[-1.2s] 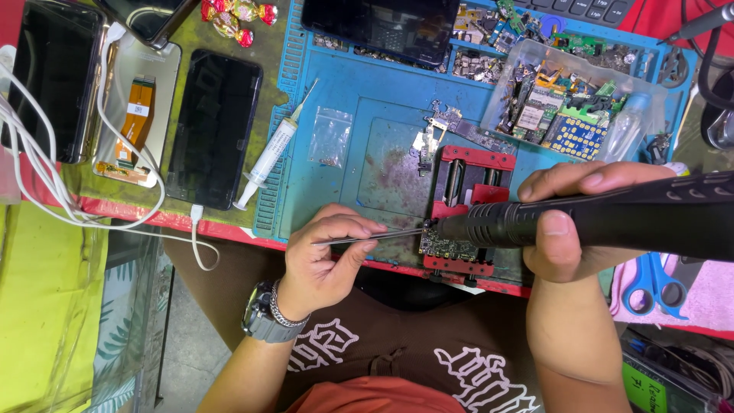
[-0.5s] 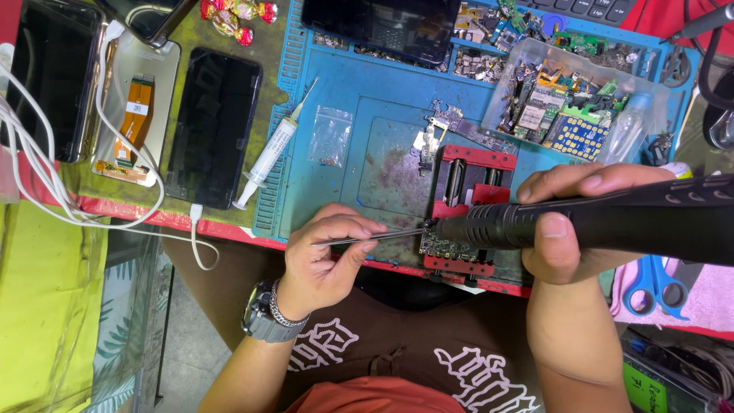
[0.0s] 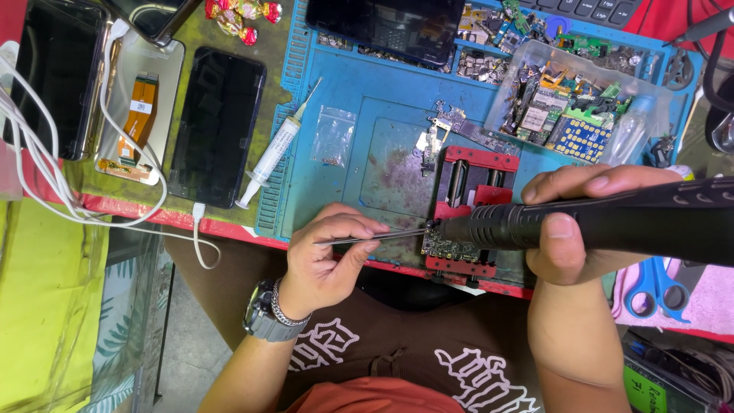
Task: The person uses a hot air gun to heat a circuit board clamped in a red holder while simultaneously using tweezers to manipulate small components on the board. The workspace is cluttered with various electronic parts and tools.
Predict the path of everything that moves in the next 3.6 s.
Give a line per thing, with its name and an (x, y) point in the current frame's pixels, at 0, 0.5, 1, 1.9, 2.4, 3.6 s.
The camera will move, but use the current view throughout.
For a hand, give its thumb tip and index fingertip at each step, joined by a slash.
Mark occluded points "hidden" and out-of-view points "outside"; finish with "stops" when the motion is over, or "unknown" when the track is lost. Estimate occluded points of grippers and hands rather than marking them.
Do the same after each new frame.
right hand: (560, 213)/(608, 187) (561, 210)/(608, 186) (560, 208)/(609, 185) (562, 210)/(626, 184) (564, 210)/(614, 187) (565, 207)/(617, 184)

